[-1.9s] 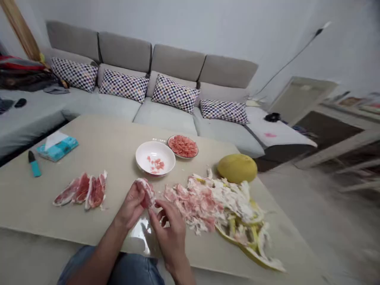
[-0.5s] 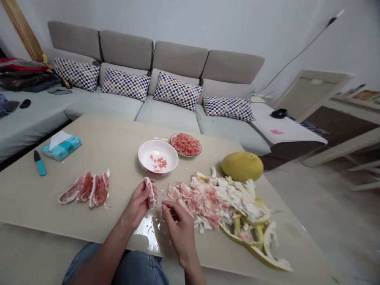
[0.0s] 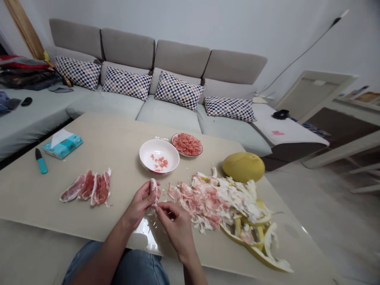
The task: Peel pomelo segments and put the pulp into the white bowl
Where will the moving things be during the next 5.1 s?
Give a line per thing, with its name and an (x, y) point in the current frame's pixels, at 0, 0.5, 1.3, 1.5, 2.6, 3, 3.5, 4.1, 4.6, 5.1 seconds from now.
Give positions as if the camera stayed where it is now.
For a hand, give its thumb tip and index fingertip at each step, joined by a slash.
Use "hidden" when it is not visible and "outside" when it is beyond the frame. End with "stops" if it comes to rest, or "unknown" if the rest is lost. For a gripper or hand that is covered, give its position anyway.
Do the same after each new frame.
pink pomelo segment: (154, 193) (152, 194) (151, 194) (151, 196) (146, 191) (149, 191) (149, 192) (150, 193) (154, 196) (153, 202)
left hand: (157, 191)/(160, 185) (152, 188)/(158, 183) (152, 188)/(157, 182) (152, 189)/(158, 183) (145, 184)/(150, 178) (153, 188)/(152, 186) (153, 189)/(150, 190) (154, 189)/(153, 188) (158, 191)/(159, 187) (159, 193)/(165, 192)
right hand: (158, 206)/(154, 209) (156, 207)/(155, 210) (155, 210)/(152, 206) (155, 209)/(151, 210) (183, 208)/(179, 204) (155, 206)/(152, 204) (156, 206)/(152, 209) (156, 206)/(153, 210) (160, 206)/(159, 212) (159, 210)/(156, 214)

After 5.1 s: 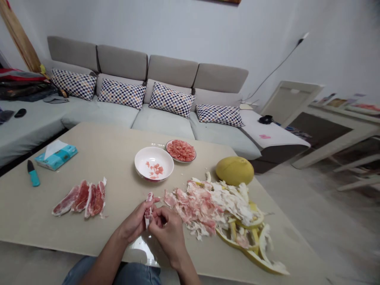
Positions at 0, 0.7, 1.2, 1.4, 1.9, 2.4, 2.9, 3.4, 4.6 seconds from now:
pink pomelo segment: (148, 210) (148, 209) (150, 209) (152, 210) (152, 209) (150, 203) (148, 199) (152, 200) (152, 200)
left hand: (154, 200)/(160, 199) (152, 198)/(157, 195) (152, 197)/(160, 196) (150, 197)/(161, 197) (149, 198)/(160, 197) (148, 200)/(154, 190) (148, 195)/(152, 185) (156, 203)/(155, 194) (155, 202)/(154, 197)
right hand: (154, 218)/(152, 222) (152, 216)/(150, 221) (158, 210)/(157, 216) (164, 207)/(163, 213) (177, 205)/(176, 208) (182, 210)/(183, 218) (152, 212)/(148, 216) (162, 205)/(160, 212) (171, 208)/(166, 206)

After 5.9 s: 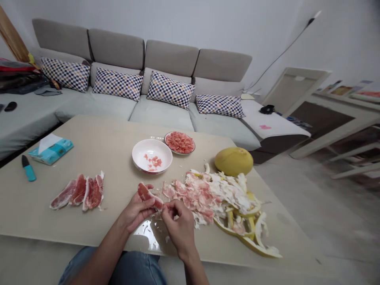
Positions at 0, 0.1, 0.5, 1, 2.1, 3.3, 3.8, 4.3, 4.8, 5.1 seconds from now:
pink pomelo segment: (150, 197) (149, 196) (147, 195) (157, 202) (148, 202) (153, 203) (155, 204) (158, 201) stops
left hand: (155, 199)/(152, 188) (155, 199)/(152, 187) (151, 194)/(149, 183) (164, 207)/(164, 194) (146, 185)/(152, 188) (157, 200)/(161, 188) (160, 204)/(164, 189) (158, 203)/(162, 190) (159, 201)/(159, 194) (159, 203)/(160, 194)
right hand: (165, 206)/(163, 212) (164, 205)/(162, 212) (159, 204)/(156, 202) (163, 199)/(159, 203) (184, 200)/(186, 212) (161, 198)/(158, 197) (163, 199)/(159, 203) (162, 204)/(159, 207) (167, 199)/(165, 200) (165, 201)/(162, 202)

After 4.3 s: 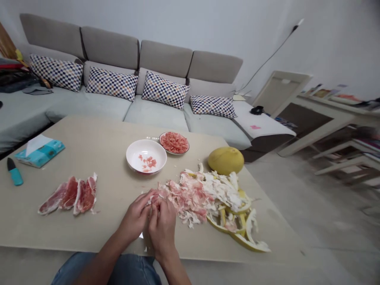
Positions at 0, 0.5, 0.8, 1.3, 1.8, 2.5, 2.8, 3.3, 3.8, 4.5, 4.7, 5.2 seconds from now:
pink pomelo segment: (153, 202) (153, 200) (152, 200) (143, 197) (147, 197) (149, 200) (151, 201) (150, 198) (143, 194) (148, 196) stops
left hand: (152, 204)/(156, 191) (154, 202)/(154, 194) (154, 203)/(154, 194) (147, 194)/(146, 188) (149, 197)/(149, 189) (151, 202)/(150, 189) (153, 204)/(154, 190) (148, 201)/(150, 188) (145, 194)/(144, 184) (148, 199)/(147, 186) stops
right hand: (156, 205)/(153, 208) (161, 200)/(159, 201) (159, 202)/(156, 203) (167, 203)/(168, 214) (164, 203)/(157, 199) (154, 198)/(150, 198) (156, 199)/(153, 203) (154, 199)/(151, 204) (161, 205)/(160, 208) (161, 200)/(157, 195) (157, 198)/(154, 195) (149, 210)/(145, 213)

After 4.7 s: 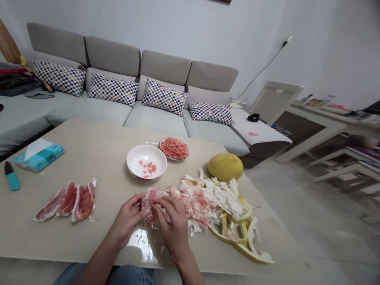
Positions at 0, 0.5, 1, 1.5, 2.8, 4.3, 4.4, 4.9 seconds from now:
pink pomelo segment: (151, 205) (151, 202) (144, 198) (147, 202) (148, 215) (143, 223) stops
left hand: (150, 208)/(150, 194) (150, 207)/(147, 194) (144, 200)/(142, 190) (146, 202)/(145, 193) (155, 211)/(152, 203) (148, 207)/(148, 211) (148, 207)/(147, 210) (146, 218)/(149, 207)
right hand: (158, 205)/(155, 202) (149, 218)/(146, 221) (169, 217)/(168, 220) (169, 216)/(166, 209) (161, 212)/(157, 208) (148, 212)/(152, 220) (146, 213)/(150, 221) (159, 214)/(160, 221)

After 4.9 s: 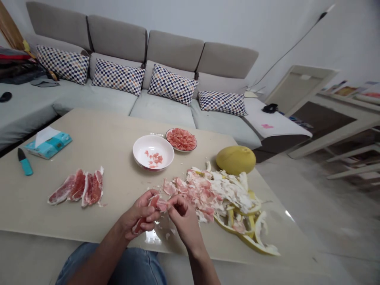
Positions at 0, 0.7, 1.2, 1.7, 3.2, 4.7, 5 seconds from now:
pink pomelo segment: (147, 212) (139, 201) (154, 201) (158, 206) (160, 215) (163, 215) (164, 210)
left hand: (153, 207)/(156, 196) (146, 193)/(148, 189) (162, 204)/(163, 201) (164, 211)/(168, 200) (167, 221)/(170, 217) (166, 218)/(170, 222) (163, 212)/(171, 213)
right hand: (166, 203)/(167, 210) (182, 193)/(182, 195) (180, 195)/(175, 191) (175, 203)/(169, 199) (172, 216)/(169, 219) (171, 212)/(171, 215) (179, 201)/(179, 205)

